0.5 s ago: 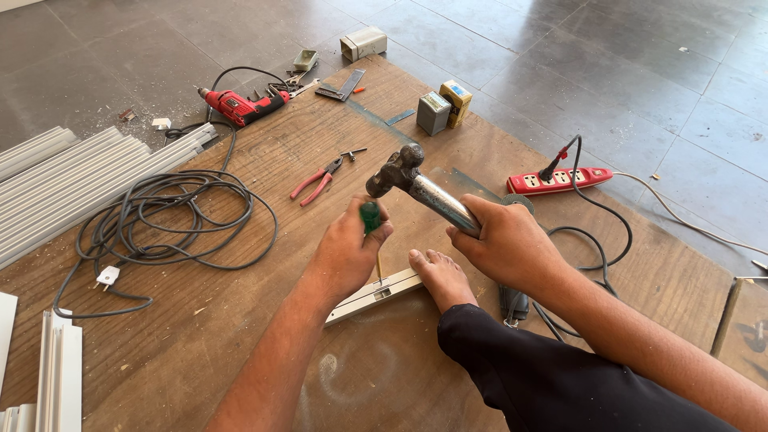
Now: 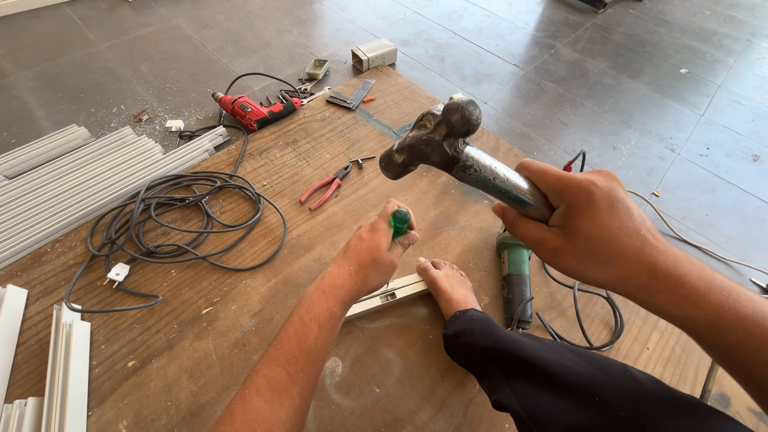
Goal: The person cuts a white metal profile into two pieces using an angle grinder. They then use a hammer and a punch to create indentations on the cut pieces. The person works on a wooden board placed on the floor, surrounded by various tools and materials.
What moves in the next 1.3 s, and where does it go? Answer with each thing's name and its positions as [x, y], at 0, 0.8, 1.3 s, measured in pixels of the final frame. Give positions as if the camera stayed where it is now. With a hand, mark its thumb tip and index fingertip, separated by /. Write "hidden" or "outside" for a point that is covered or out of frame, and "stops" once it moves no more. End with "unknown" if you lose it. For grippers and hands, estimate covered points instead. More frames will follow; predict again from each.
ball-peen hammer with metal handle: [478, 168] [493, 169] [514, 165]
left hand: [414, 234]/[403, 224] [417, 239]/[409, 228] [413, 252]/[406, 235]
right hand: [494, 213]/[519, 209] [421, 275]/[415, 264] [428, 280]/[419, 267]

